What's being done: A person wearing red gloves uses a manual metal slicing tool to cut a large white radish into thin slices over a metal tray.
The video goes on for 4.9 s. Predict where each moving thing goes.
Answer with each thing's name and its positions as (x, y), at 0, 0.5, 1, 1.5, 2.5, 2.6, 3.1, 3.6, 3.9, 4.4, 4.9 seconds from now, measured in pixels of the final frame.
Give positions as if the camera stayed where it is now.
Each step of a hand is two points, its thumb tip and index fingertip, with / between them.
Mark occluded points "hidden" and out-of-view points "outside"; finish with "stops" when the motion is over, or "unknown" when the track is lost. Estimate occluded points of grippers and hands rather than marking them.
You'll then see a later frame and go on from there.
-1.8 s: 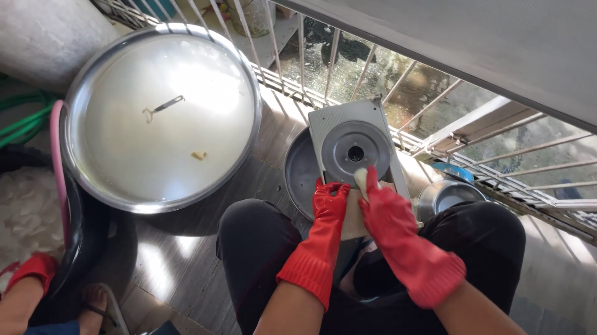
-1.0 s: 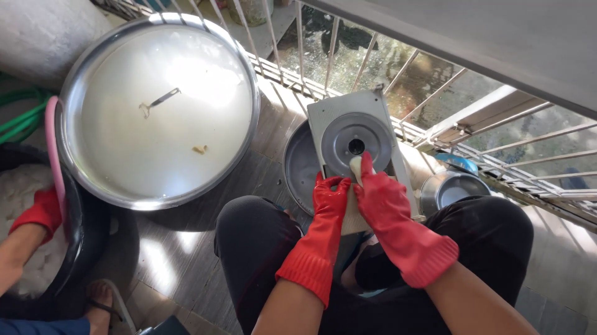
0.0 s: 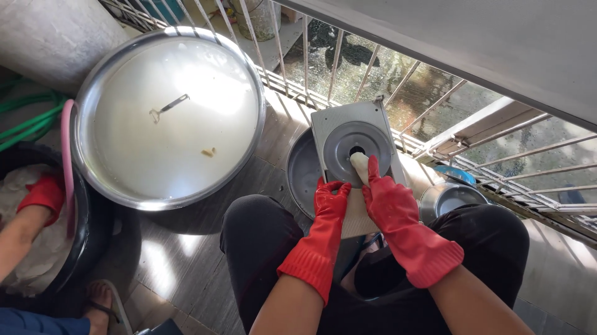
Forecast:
peeled white radish piece: (360, 165) (364, 188) (355, 169) (356, 167) (357, 164) (361, 172) (363, 170) (358, 163) (368, 193) (369, 201) (372, 200)
right hand: (358, 183)/(376, 172) (366, 209)/(378, 195) (356, 187)/(367, 179) (351, 184)/(369, 171) (358, 179)/(371, 170) (363, 193)/(372, 169) (366, 187)/(373, 165) (362, 180)/(369, 157) (373, 217)/(380, 184) (376, 223)/(382, 195) (380, 220)/(383, 193)

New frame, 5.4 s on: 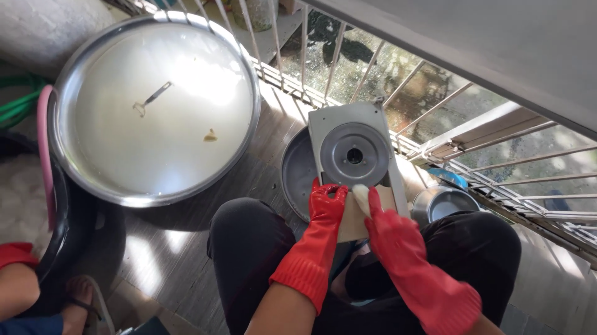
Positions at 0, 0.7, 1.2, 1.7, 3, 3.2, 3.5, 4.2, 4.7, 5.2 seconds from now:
peeled white radish piece: (362, 197) (357, 186) (361, 193) (362, 199) (349, 166) (361, 203) (351, 163) (367, 201) (361, 190) (362, 184)
right hand: (364, 215)/(375, 202) (360, 203)/(368, 182) (363, 210)/(372, 189) (367, 221)/(375, 192) (349, 179)/(360, 162) (365, 223)/(373, 197) (353, 175)/(364, 159) (369, 220)/(378, 197) (362, 205)/(373, 187) (363, 196)/(372, 181)

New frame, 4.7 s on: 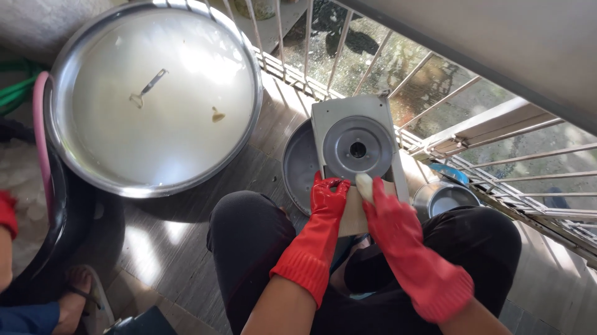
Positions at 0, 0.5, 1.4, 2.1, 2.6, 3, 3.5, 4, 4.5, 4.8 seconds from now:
peeled white radish piece: (365, 185) (365, 179) (358, 162) (367, 183) (365, 178) (361, 156) (363, 155) (365, 155) (367, 152) (376, 196)
right hand: (365, 201)/(376, 183) (366, 192)/(376, 176) (358, 173)/(370, 158) (365, 196)/(379, 187) (363, 192)/(378, 181) (360, 168)/(372, 165) (363, 165)/(372, 165) (363, 165)/(373, 168) (364, 163)/(374, 162) (373, 209)/(390, 193)

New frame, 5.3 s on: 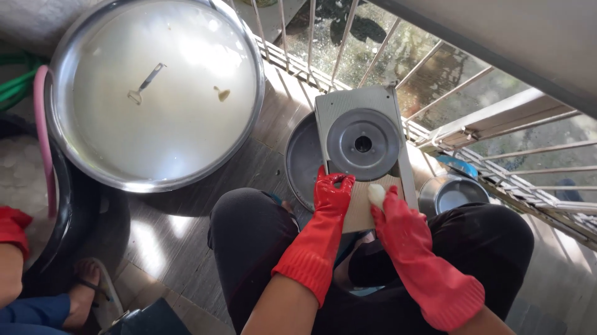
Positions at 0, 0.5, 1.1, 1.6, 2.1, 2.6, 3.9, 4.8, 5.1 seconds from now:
peeled white radish piece: (377, 195) (373, 194) (369, 178) (369, 178) (366, 162) (373, 191) (366, 151) (363, 151) (373, 189)
right hand: (375, 207)/(392, 193) (369, 205)/(387, 197) (363, 187)/(380, 185) (362, 187)/(381, 188) (359, 173)/(374, 157) (374, 211)/(376, 188) (366, 185)/(380, 168) (359, 162)/(373, 148) (371, 204)/(382, 184)

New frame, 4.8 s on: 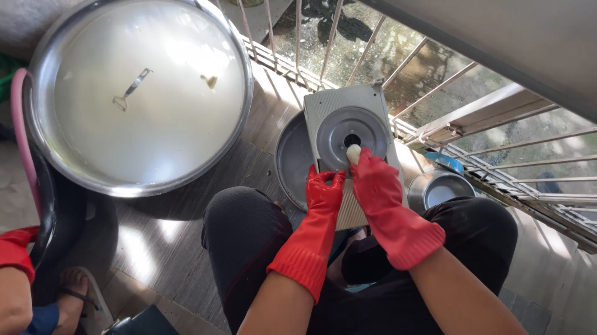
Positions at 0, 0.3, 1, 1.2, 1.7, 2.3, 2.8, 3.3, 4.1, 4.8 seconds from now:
peeled white radish piece: (354, 154) (364, 193) (359, 154) (366, 174) (360, 168) (364, 189) (364, 189) (366, 192) (352, 161) (357, 157)
right hand: (350, 165)/(364, 152) (362, 207)/(373, 187) (362, 173)/(374, 162) (363, 185)/(375, 173) (356, 177)/(368, 166) (361, 199)/(373, 181) (363, 200)/(374, 186) (365, 205)/(376, 192) (348, 166)/(357, 162) (355, 160)/(365, 144)

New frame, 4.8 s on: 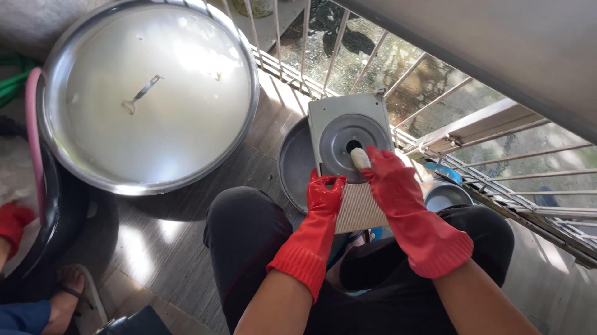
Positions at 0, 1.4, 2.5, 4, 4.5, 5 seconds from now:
peeled white radish piece: (360, 160) (358, 180) (365, 174) (360, 177) (363, 171) (364, 169)
right hand: (358, 163)/(368, 148) (369, 192)/(363, 168) (358, 185)/(372, 182) (353, 186)/(368, 178) (357, 178)/(370, 178) (360, 175)/(373, 175)

